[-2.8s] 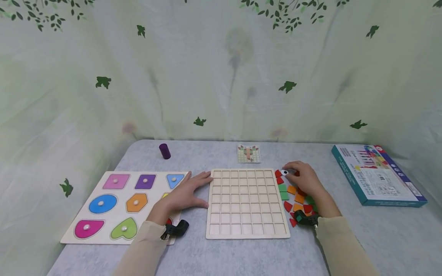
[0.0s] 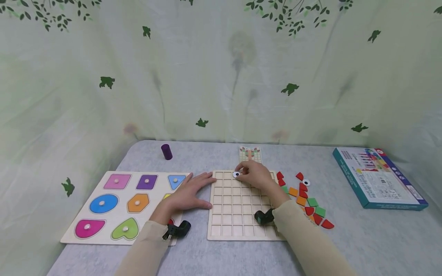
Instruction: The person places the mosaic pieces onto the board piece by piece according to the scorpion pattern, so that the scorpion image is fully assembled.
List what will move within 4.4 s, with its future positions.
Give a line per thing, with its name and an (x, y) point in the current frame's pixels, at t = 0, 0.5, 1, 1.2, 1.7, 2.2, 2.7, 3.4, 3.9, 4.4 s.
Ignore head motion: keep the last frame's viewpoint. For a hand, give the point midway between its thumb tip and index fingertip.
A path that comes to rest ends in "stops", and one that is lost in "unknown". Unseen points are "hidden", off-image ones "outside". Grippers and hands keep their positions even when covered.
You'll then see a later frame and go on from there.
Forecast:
right hand: (229, 175) (231, 174) (231, 174) (232, 175) (237, 176) (257, 170) (279, 169) (296, 179) stops

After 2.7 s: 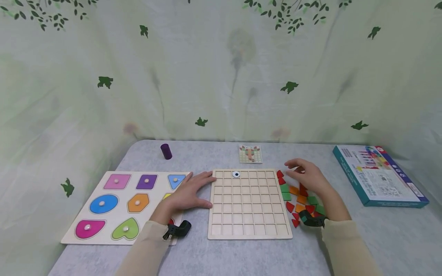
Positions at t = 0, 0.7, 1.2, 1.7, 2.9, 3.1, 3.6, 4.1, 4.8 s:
white eye tile: (307, 181) (307, 181) (306, 180) (305, 180) (287, 168) (280, 170) (265, 171) (255, 174) (253, 174)
right hand: (279, 168) (296, 177) (298, 180) (297, 179) (280, 169) (272, 171) (257, 172) (248, 175) (247, 173)

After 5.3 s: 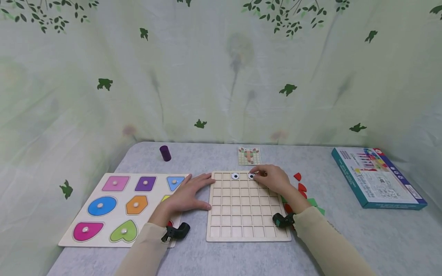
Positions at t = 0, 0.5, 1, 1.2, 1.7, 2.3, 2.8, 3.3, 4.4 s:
red quarter-circle tile: (298, 176) (298, 176) (298, 176) (298, 176) hidden hidden (299, 174) (298, 173) (282, 168)
right hand: (245, 175) (246, 175) (246, 177) (248, 176) (263, 167) (287, 167) (290, 174) (288, 173) (275, 167)

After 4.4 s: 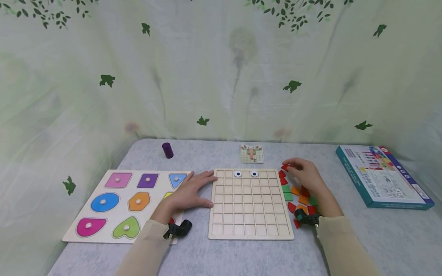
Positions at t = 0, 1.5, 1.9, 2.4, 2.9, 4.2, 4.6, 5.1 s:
red quarter-circle tile: (285, 166) (264, 174) stops
right hand: (279, 165) (257, 171) (256, 172) (257, 174) (260, 170) (276, 172) stops

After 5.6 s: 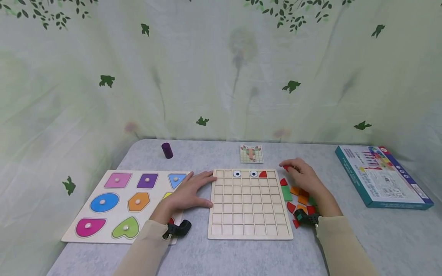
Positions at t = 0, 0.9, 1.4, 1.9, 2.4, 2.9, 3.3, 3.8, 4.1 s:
red quarter-circle tile: (286, 166) (275, 177) (273, 181) stops
right hand: (278, 165) (269, 174) (266, 177) (266, 179) (264, 180) (267, 175) (271, 173) (277, 184) (278, 187)

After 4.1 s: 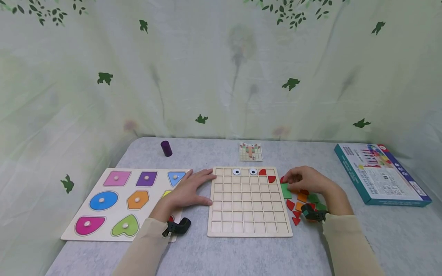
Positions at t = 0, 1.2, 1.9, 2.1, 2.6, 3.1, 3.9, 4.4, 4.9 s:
green square tile: (285, 186) (285, 186) (285, 186) (285, 186) (283, 181) (269, 173) (263, 178) stops
right hand: (278, 185) (277, 183) (278, 185) (279, 185) (275, 178) (263, 171) (255, 176) stops

